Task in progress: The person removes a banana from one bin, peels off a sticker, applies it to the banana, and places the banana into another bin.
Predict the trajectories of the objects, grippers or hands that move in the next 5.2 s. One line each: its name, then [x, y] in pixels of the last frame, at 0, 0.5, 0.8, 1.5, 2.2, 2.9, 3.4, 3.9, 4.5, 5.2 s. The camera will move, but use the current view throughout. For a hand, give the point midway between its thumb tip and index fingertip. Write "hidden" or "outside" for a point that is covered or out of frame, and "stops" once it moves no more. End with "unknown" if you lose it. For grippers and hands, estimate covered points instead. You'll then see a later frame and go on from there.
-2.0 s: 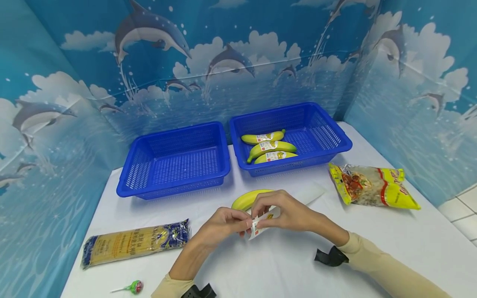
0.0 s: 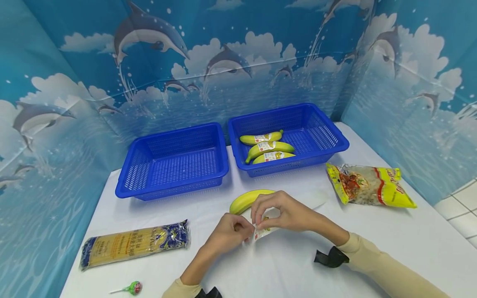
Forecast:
white printed sticker: [263, 229] [264, 222] [265, 216] [262, 203] [259, 200] [256, 195] [254, 196] stops
white sticker backing strip: [302, 204] [288, 238] [283, 245] [291, 264] stops
left hand: [260, 232] [252, 238] [245, 240] [257, 210] [257, 203] [253, 198] [251, 200] [250, 200] [250, 199] [254, 199]
right hand: [264, 228] [265, 216] [265, 209] [263, 197] [265, 194] [268, 189] [266, 190] [265, 191] [264, 191] [265, 195]

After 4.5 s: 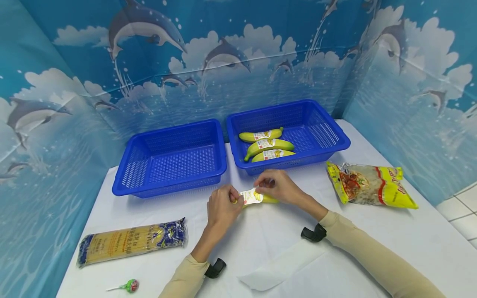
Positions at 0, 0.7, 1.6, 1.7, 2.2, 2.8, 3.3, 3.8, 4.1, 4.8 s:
yellow banana: [252, 197] [252, 198] [251, 196] [251, 196] [254, 200] [264, 205] [276, 202] [295, 194] [302, 183] [297, 140]
white printed sticker: [251, 197] [251, 197] [252, 196] [252, 196] [253, 200] [263, 204] [274, 200] [295, 192] [302, 182] [297, 140]
left hand: [248, 198] [252, 198] [252, 199] [252, 199] [253, 202] [261, 203] [264, 192] [248, 170] [246, 166] [249, 166]
right hand: [263, 190] [264, 193] [264, 197] [264, 197] [261, 200] [265, 199] [275, 195] [296, 186] [303, 176] [302, 131]

